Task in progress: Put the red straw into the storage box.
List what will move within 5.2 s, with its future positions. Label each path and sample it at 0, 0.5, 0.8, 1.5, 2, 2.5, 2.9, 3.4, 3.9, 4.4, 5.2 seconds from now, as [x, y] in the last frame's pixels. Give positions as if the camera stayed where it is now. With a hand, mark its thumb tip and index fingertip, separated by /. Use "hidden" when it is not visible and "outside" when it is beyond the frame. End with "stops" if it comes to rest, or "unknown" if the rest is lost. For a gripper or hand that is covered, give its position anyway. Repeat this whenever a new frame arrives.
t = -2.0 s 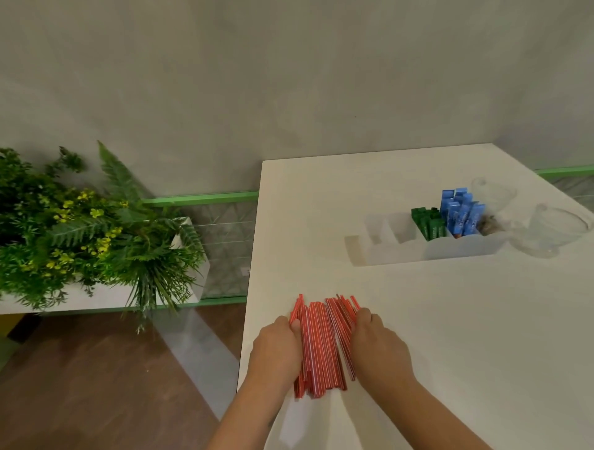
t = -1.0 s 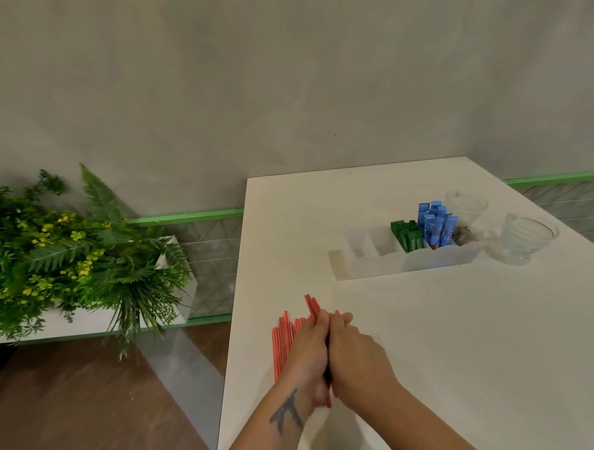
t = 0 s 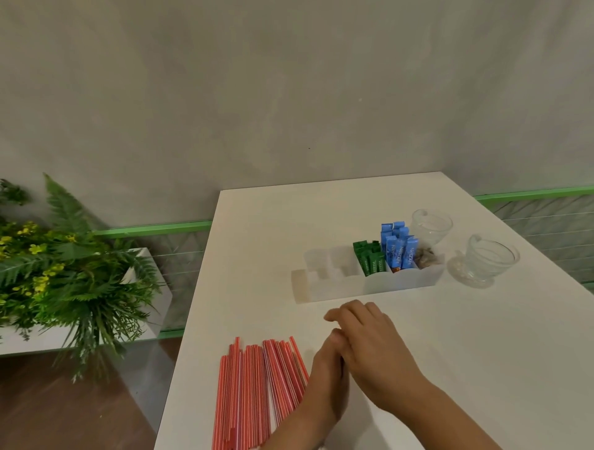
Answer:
bunch of red straws: [342, 360] [326, 248] [316, 242] [312, 261] stops
bunch of red straws: hidden hidden hidden hidden hidden hidden hidden hidden [232, 370] [228, 353] [271, 334]
left hand: [354, 359]/[362, 355] [332, 241]/[342, 251] [328, 240]/[323, 225] [325, 293]/[305, 251] [330, 296]/[302, 240] [282, 285]/[266, 266] [248, 343]/[220, 331] [255, 382]/[230, 380] [231, 353]/[233, 355] [230, 331]/[236, 338] [274, 313]/[295, 324]
right hand: [334, 327]/[319, 314] [320, 225]/[315, 228] [308, 218]/[307, 220] [306, 241]/[301, 229] [311, 238]/[305, 221] [307, 256]/[306, 248] [287, 325]/[296, 318] [276, 357]/[292, 352] [294, 352]/[295, 354] [288, 332]/[291, 345] [279, 338]/[278, 319]

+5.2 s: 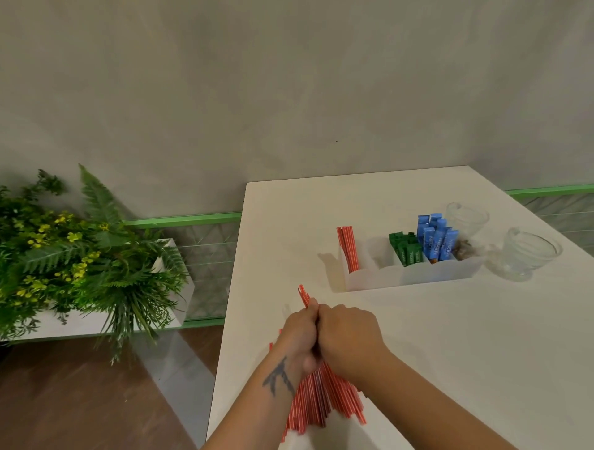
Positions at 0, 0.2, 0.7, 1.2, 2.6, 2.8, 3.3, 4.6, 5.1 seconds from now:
bunch of red straws: [315, 320] [321, 313] [368, 289] [368, 254] [375, 313] [374, 315] [381, 263] [361, 248] [360, 248]
left hand: [317, 300]/[337, 312] [321, 295]/[337, 300] [377, 268]/[387, 276] [373, 241]/[382, 249] [379, 303]/[392, 305] [374, 310]/[377, 293] [371, 268]/[392, 283] [351, 238]/[345, 223] [347, 237]/[326, 220]
right hand: [324, 324]/[321, 306] [328, 320]/[324, 299] [359, 259]/[355, 221] [378, 325]/[370, 303] [372, 280]/[354, 251] [369, 282]/[350, 267] [373, 257]/[366, 244] [353, 233]/[356, 224] [359, 225]/[367, 211]

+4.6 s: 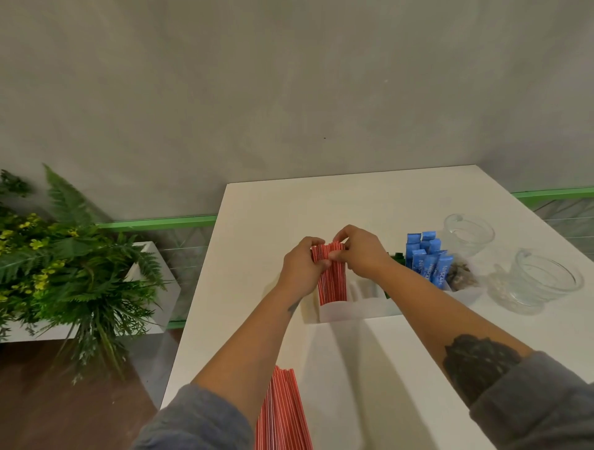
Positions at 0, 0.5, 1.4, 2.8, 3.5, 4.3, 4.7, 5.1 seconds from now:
bunch of red straws: hidden hidden hidden [263, 385] [300, 372] [337, 382] [346, 335] [338, 255]
left hand: [327, 259]/[322, 241] [320, 260]/[298, 238] [259, 402]/[214, 388] [249, 374]/[263, 377] [297, 333]/[327, 337] unknown
right hand: [330, 253]/[335, 241] [335, 246]/[347, 228] [273, 393]/[309, 371] [272, 380]/[281, 378] [297, 362]/[304, 333] [328, 341]/[315, 316] [346, 335]/[332, 326] [340, 229]/[330, 228]

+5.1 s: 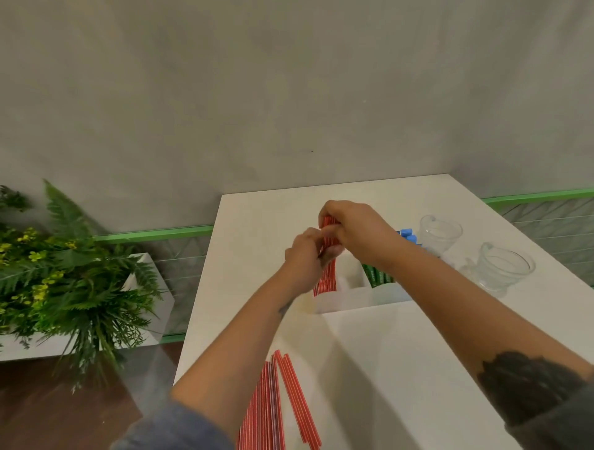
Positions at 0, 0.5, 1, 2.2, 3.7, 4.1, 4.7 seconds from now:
bunch of red straws: [329, 249] [323, 270] [327, 267] hidden hidden hidden hidden
bunch of red straws: hidden hidden hidden hidden [258, 399] [262, 385] [267, 363]
left hand: [340, 241]/[340, 240] [324, 271]/[313, 260] [321, 262]/[305, 230] [269, 308]/[250, 290] unknown
right hand: [329, 224]/[321, 225] [314, 257]/[315, 250] [328, 248]/[329, 225] [305, 293]/[306, 279] [284, 390]/[283, 382] [292, 375]/[288, 376] [272, 350]/[276, 341]

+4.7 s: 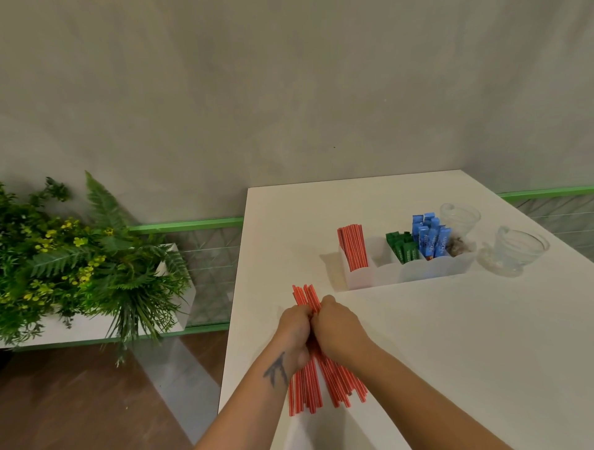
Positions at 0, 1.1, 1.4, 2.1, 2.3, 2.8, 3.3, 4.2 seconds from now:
bunch of red straws: [313, 325] [368, 313] [369, 298] [361, 227] [357, 242] [355, 248] [355, 247] hidden
right hand: [318, 313]/[319, 307] [358, 278]/[353, 274] [366, 287]/[358, 285] [359, 212]/[356, 211] [353, 225]/[350, 227] [354, 238]/[345, 226] [357, 230]/[352, 209] [357, 240]/[349, 214]

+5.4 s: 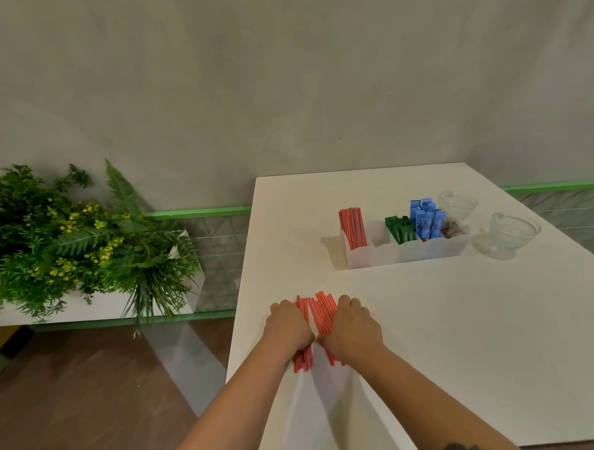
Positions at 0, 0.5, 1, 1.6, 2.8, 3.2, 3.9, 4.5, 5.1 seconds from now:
bunch of red straws: [315, 330] [318, 319] [319, 319] [319, 312] [323, 295] [325, 319] [346, 259] [357, 223] [352, 229]
left hand: [309, 331]/[291, 313] [298, 321]/[295, 312] [301, 327]/[295, 314] [326, 317]/[341, 312] [325, 279]/[338, 263] [328, 304]/[341, 307] [351, 260]/[361, 255] [366, 220]/[359, 205] [363, 233]/[331, 200]
right hand: [317, 329]/[339, 305] [341, 318]/[339, 305] [345, 323]/[344, 308] [321, 303]/[322, 301] [311, 260]/[304, 226] [315, 283]/[305, 268] [340, 237]/[337, 240] [357, 196]/[360, 199] [351, 219]/[348, 199]

